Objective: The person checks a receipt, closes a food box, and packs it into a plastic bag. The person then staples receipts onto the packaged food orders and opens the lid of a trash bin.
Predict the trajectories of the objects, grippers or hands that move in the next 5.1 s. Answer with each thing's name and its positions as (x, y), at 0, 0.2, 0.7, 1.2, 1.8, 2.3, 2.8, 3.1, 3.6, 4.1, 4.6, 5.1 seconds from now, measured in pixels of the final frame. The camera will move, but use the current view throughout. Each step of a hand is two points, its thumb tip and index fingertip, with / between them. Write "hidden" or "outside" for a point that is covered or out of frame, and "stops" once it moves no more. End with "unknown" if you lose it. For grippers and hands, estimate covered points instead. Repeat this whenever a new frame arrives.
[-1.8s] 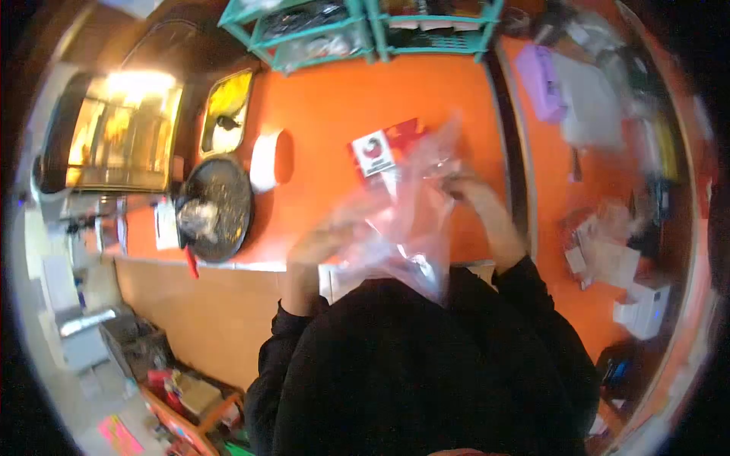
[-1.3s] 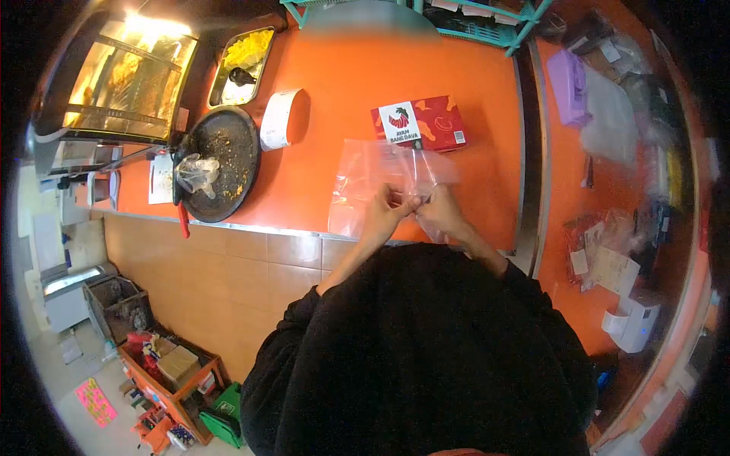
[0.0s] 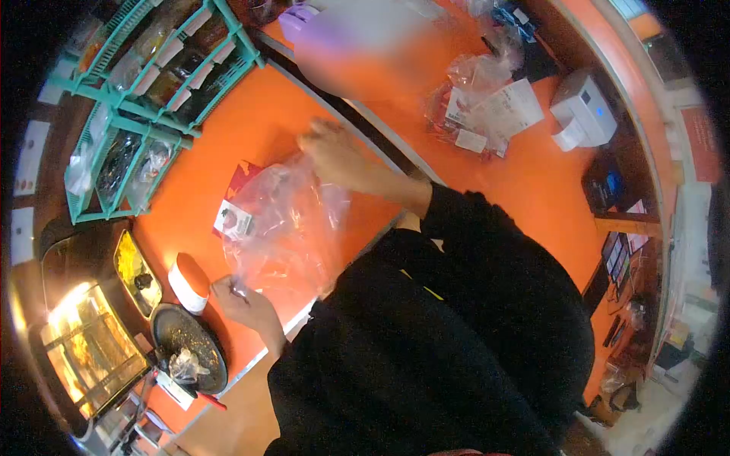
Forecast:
clear plastic carrier bag: (287, 222) (306, 248) (311, 231) (311, 222) (320, 221) (312, 226) stops
bundle of thin clear plastic: (80, 169) (80, 169) hidden hidden (77, 178) (78, 174) (75, 256) (110, 250) (178, 220) (105, 240) (81, 170) (80, 173)
left hand: (244, 276)/(239, 277) (278, 258)/(269, 257) (255, 270)/(265, 264) (306, 246)/(300, 241) (262, 263)/(261, 255) (147, 281)/(144, 277) (86, 293)/(85, 274) (105, 268)/(99, 258) (163, 252)/(156, 234) (89, 248)/(91, 238) (88, 171)/(82, 158) unknown
right hand: (301, 181)/(297, 166) (321, 260)/(315, 259) (301, 190)/(298, 177) (329, 225)/(309, 204) (72, 180)/(73, 166) (54, 183)/(55, 177) (61, 253)/(62, 250) (101, 240)/(101, 228) (153, 185)/(154, 178) (311, 249)/(312, 243) (308, 241)/(304, 233) (373, 182)/(376, 176)

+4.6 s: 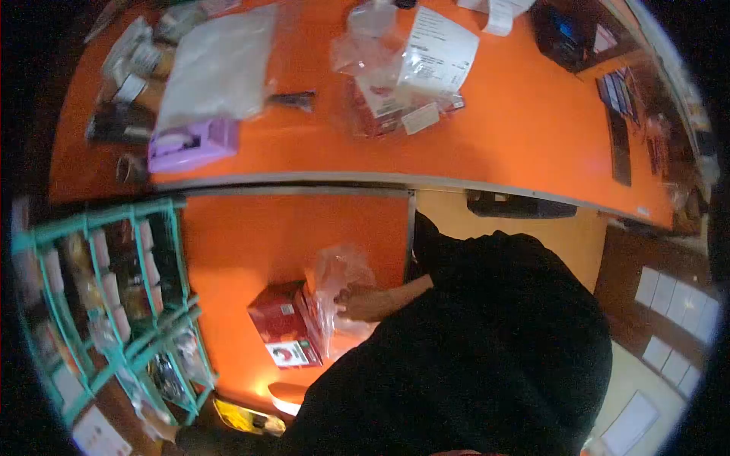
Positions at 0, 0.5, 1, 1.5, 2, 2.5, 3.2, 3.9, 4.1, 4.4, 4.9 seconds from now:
clear plastic carrier bag: (342, 291) (342, 291) (342, 291) (342, 291) (342, 291) (342, 291) (331, 291) (328, 313) (330, 327) (338, 330) (306, 376)
red food box: (286, 325) (286, 325) (286, 325) (286, 325) (286, 325) (279, 342) (347, 315) (347, 315) (344, 325) (346, 331) (309, 367)
GoFood paper receipt: (439, 51) (439, 51) (432, 34) (433, 33) (433, 56) stops
left hand: (154, 408)/(141, 403) (116, 419)/(118, 446) (96, 278)/(66, 289) (127, 337)/(93, 355) (267, 416)/(257, 421) (283, 368)/(282, 357) (328, 350)/(329, 346) (349, 374)/(347, 377) (345, 389)/(339, 389) (345, 403)/(349, 397) (305, 446)/(294, 437)
right hand: (353, 318)/(344, 313) (365, 278)/(362, 262) (453, 31)/(475, 6) (459, 33)/(475, 1) (322, 142)/(300, 100) (252, 343)/(257, 333) (310, 265)/(312, 256) (320, 283)/(330, 280) (301, 304)/(310, 304) (302, 291)/(308, 293) (275, 340)/(279, 327)

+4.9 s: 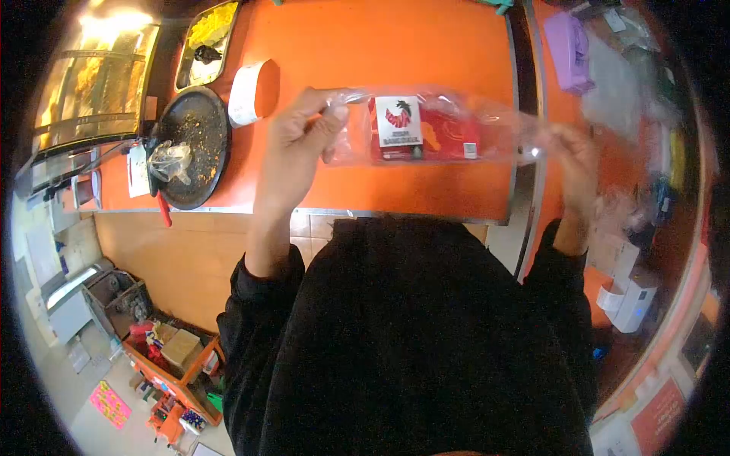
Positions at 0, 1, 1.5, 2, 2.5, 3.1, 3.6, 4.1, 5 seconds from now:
clear plastic carrier bag: (433, 128) (430, 109) (421, 93) (398, 68) (406, 78) (398, 70) (418, 111) (426, 120) (420, 129)
red food box: (423, 128) (422, 109) (406, 100) (419, 97) (419, 97) (357, 91) (396, 144) (429, 114) (429, 114)
left hand: (335, 110)/(346, 94) (404, 142)/(358, 88) (362, 43)/outside (414, 101)/(395, 52) (431, 94)/(422, 80) (386, 76)/(381, 62) (409, 80)/(416, 72) (428, 127)/(423, 106) (426, 136)/(419, 108)
right hand: (542, 131)/(535, 131) (515, 120)/(538, 89) (514, 84)/(510, 72) (405, 115)/(410, 64) (398, 109)/(401, 87) (433, 105)/(443, 105) (398, 44)/(412, 54) outside/(582, 1) outside

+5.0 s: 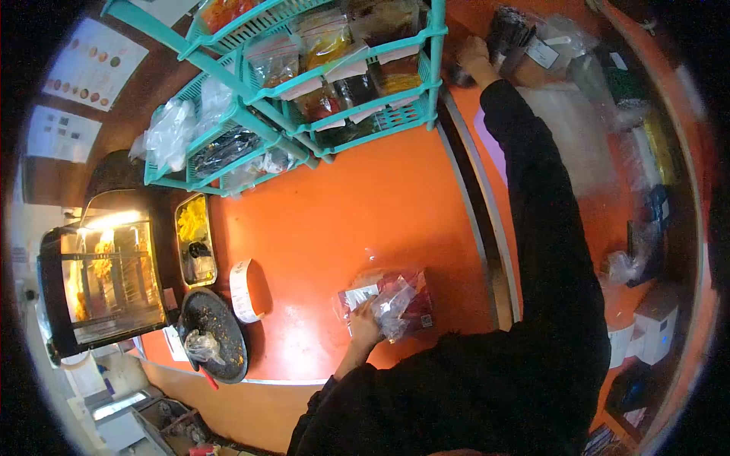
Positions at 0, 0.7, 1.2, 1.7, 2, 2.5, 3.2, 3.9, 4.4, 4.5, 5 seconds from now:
clear plastic carrier bag: (391, 302) (390, 310) (389, 321) (387, 335) (368, 313) (362, 316) (363, 316) (373, 325) (344, 364) (344, 364) (367, 348)
ShopeeFood paper receipt: (242, 291) (242, 291) (242, 291) (242, 291) (242, 291) (242, 291) (242, 291) (242, 291) (260, 291) (282, 351) (358, 419)
left hand: (392, 318)/(378, 297) (391, 327)/(383, 308) (372, 327)/(372, 312) (372, 328)/(374, 321) (363, 319)/(368, 313) (368, 318)/(368, 308) (365, 315)/(365, 302) (374, 343)/(366, 318) (256, 303)/(240, 279) (279, 361)/(244, 328) (352, 426)/(302, 379)
right hand: (459, 51)/(463, 50) (469, 43)/(468, 39) (445, 98)/(445, 94) (382, 317)/(387, 311) (379, 337)/(375, 333) (383, 322)/(397, 308) (383, 322)/(396, 307) (394, 285)/(400, 277) (380, 334)/(385, 322) (331, 370)/(333, 350) (374, 425)/(396, 401)

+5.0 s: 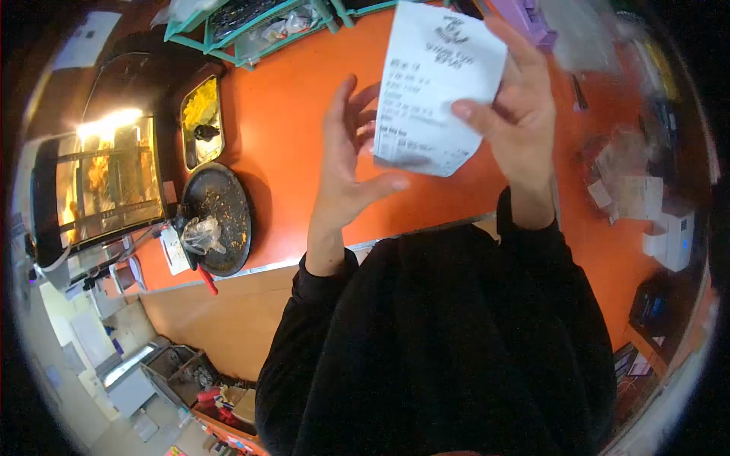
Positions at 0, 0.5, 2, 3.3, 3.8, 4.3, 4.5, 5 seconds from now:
clear plastic carrier bag: (408, 133) (426, 132) (399, 113) (508, 158) (618, 187) stops
red food box: (422, 133) (422, 133) hidden (510, 162) (610, 183) stops
ShopeeFood paper receipt: (437, 91) (564, 59) (433, 142) (515, 191) (616, 178) (628, 168) stops
small metal stapler: (577, 92) hidden (431, 88) hidden (633, 218) (630, 230) stops
white printed label strip: (654, 244) (654, 244) (654, 244) (654, 244) (654, 244) (654, 244) (657, 243) (664, 310)
left hand: (411, 173)/(349, 80) (415, 141)/(414, 107) (397, 119)/(393, 113) (451, 135)/(460, 132) (578, 118)/(581, 121) (505, 117)/(499, 105) (640, 202)/(631, 181) (658, 322)/(667, 305)
right hand: (459, 101)/(486, 24) (604, 43)/outside (419, 103)/(424, 84) (555, 198)/(552, 198) (635, 218)/(626, 211) (661, 250)/(659, 259) (650, 245)/(648, 248) (659, 313)/(662, 302)

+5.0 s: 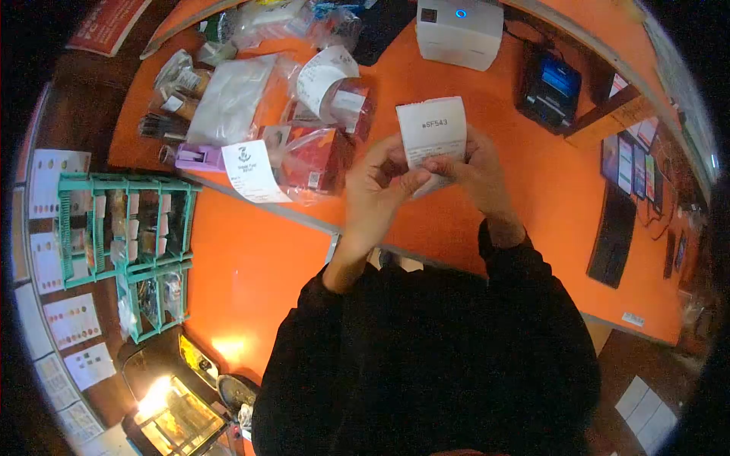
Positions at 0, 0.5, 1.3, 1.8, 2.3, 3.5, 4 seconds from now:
white printed label strip: (432, 139) (353, 254) (275, 241) (297, 245) (300, 244) (252, 210) hidden
left hand: (429, 172)/(417, 136) (345, 254)/(347, 243) (264, 244)/(265, 226) (306, 243)/(290, 227) (311, 244)/(297, 232) (247, 194)/(248, 164) (284, 201)/(275, 177)
right hand: (426, 160)/(425, 138) (351, 249)/(350, 237) (298, 189)/(299, 179) (315, 249)/(316, 238) (315, 252)/(319, 241) (277, 195)/(277, 183) (293, 178)/(298, 164)

